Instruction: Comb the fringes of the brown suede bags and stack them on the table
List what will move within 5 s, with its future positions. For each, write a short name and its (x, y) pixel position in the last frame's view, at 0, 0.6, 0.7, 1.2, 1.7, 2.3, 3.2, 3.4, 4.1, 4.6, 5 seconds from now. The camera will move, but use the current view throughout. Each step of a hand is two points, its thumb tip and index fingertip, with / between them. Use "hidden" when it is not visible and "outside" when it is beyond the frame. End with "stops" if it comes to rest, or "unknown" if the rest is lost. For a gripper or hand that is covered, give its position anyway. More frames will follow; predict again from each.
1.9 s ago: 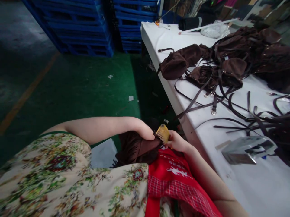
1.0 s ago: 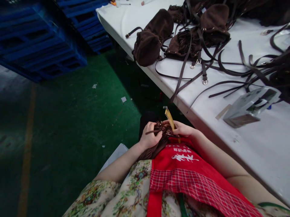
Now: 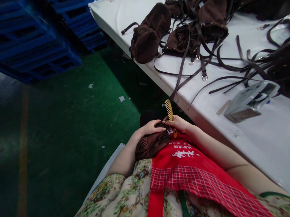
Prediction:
yellow wide-tooth comb: (170, 115) (167, 110) (161, 119) (161, 122) (159, 126) (160, 115) (166, 125) (165, 128) (170, 129) (168, 118) (162, 125)
left hand: (165, 129)/(165, 126) (160, 129)/(163, 128) (159, 129)/(161, 127) (162, 129)/(162, 131) (162, 130)/(163, 129) (164, 127)/(162, 132) (155, 118)/(158, 120) (157, 117)/(159, 121) (170, 131)/(171, 130) (173, 135)/(173, 136) (167, 132)/(168, 134)
right hand: (164, 123)/(164, 123) (165, 117)/(167, 115) (165, 121)/(165, 122) (167, 125)/(167, 126) (166, 129)/(166, 130) (164, 116)/(166, 119) (168, 137)/(164, 131) (168, 138)/(165, 134) (176, 138)/(179, 137) (171, 124)/(171, 125) (168, 132)/(168, 130)

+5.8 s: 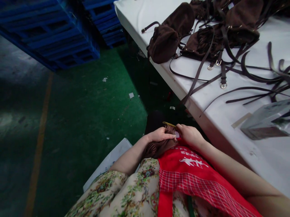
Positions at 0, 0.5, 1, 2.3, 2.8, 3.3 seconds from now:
yellow wide-tooth comb: (172, 125) (184, 114) (186, 117) hidden outside (216, 118)
brown suede fringed bag: (159, 146) (160, 145) (154, 124) hidden outside outside
left hand: (177, 138)/(177, 140) (176, 136)/(175, 140) (141, 100)/(143, 102) unknown
right hand: (178, 131)/(178, 131) (186, 120)/(186, 122) (190, 123)/(187, 125) unknown

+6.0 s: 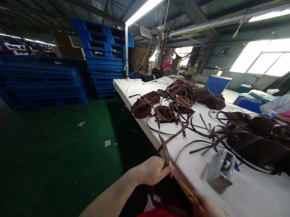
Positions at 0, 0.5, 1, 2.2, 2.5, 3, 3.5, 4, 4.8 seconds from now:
yellow wide-tooth comb: (190, 193) (169, 166) outside (143, 179) (149, 180) (150, 161) (137, 172) (138, 182) (154, 161)
brown suede fringed bag: (165, 114) (164, 122) (159, 133) (130, 207) (132, 204) (133, 200) (134, 201) (130, 207) (139, 209)
left hand: (172, 167)/(172, 178) outside (161, 155)/(161, 161) outside outside (139, 198)/(138, 192) (129, 190)/(128, 184) (123, 175)/(129, 169) (152, 199)/(154, 189)
right hand: (188, 192)/(187, 201) (165, 168)/(160, 168) outside (141, 187)/(143, 183) (148, 192)/(149, 191) (150, 173)/(148, 169) (141, 184)/(136, 175) (137, 200)/(137, 198) (149, 174)/(151, 174)

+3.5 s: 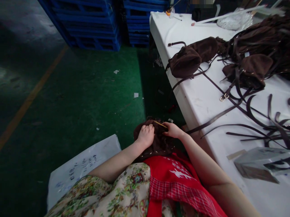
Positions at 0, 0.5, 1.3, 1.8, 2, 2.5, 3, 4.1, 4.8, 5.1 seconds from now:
yellow wide-tooth comb: (162, 125) (164, 132) (187, 124) (185, 125) (186, 125) (173, 135) (173, 132) hidden (181, 136) (172, 145)
brown suede fringed bag: (153, 140) (151, 142) (161, 147) (164, 144) (165, 146) (164, 147) (165, 146) (166, 146) (165, 146) (164, 148)
left hand: (154, 134)/(153, 130) (153, 122)/(159, 121) (176, 149)/(177, 143) (175, 141)/(174, 143) (176, 145)/(175, 147) (175, 144)/(175, 144) (174, 142)/(172, 147) (172, 145)/(174, 146) (174, 155)/(179, 149) (173, 156)/(177, 153)
right hand: (164, 134)/(161, 127) (161, 143)/(161, 141) (179, 132)/(180, 133) (181, 136)/(182, 133) (185, 133)/(185, 133) (177, 138)/(179, 143) (177, 137)/(177, 138) unknown

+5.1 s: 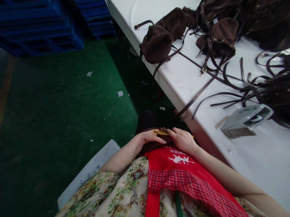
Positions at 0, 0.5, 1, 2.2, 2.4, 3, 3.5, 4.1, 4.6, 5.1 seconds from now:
yellow wide-tooth comb: (165, 133) (164, 127) (177, 117) (166, 130) (165, 126) (179, 112) (164, 123) (165, 124) (166, 128) (170, 130)
brown suede fringed bag: (156, 140) (149, 135) (153, 137) (155, 138) (156, 138) (155, 136) (150, 132) (149, 133) (150, 134) (151, 136)
left hand: (167, 144)/(170, 139) (175, 144)/(169, 137) (169, 136)/(170, 137) (155, 129)/(165, 126) (164, 136)/(169, 129) (165, 126)/(161, 135) (157, 110)/(154, 116) (154, 111)/(153, 115) (158, 101)/(152, 95) (168, 119)/(169, 125)
right hand: (171, 137)/(168, 132) (171, 132)/(167, 129) (176, 121)/(176, 123) (172, 133)/(168, 127) (172, 132)/(168, 125) (178, 118)/(177, 117) (169, 130)/(164, 126) (168, 133)/(163, 122) (166, 138)/(166, 138) (173, 141)/(172, 144)

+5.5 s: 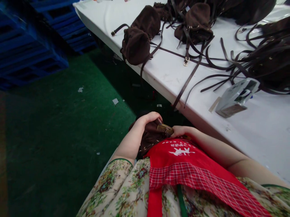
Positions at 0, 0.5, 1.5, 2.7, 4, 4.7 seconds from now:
yellow wide-tooth comb: (166, 130) (166, 115) (162, 122) (166, 119) (165, 121) (168, 121)
left hand: (160, 119)/(163, 121) (159, 124)/(165, 122) (164, 129)/(167, 132) (169, 127)/(167, 138) (174, 130)/(171, 137) (172, 129)/(170, 138)
right hand: (172, 139)/(173, 137) (170, 127)/(175, 126) (168, 124)/(170, 126) (170, 120)/(171, 125) (168, 121)/(170, 123) (172, 122)/(172, 126)

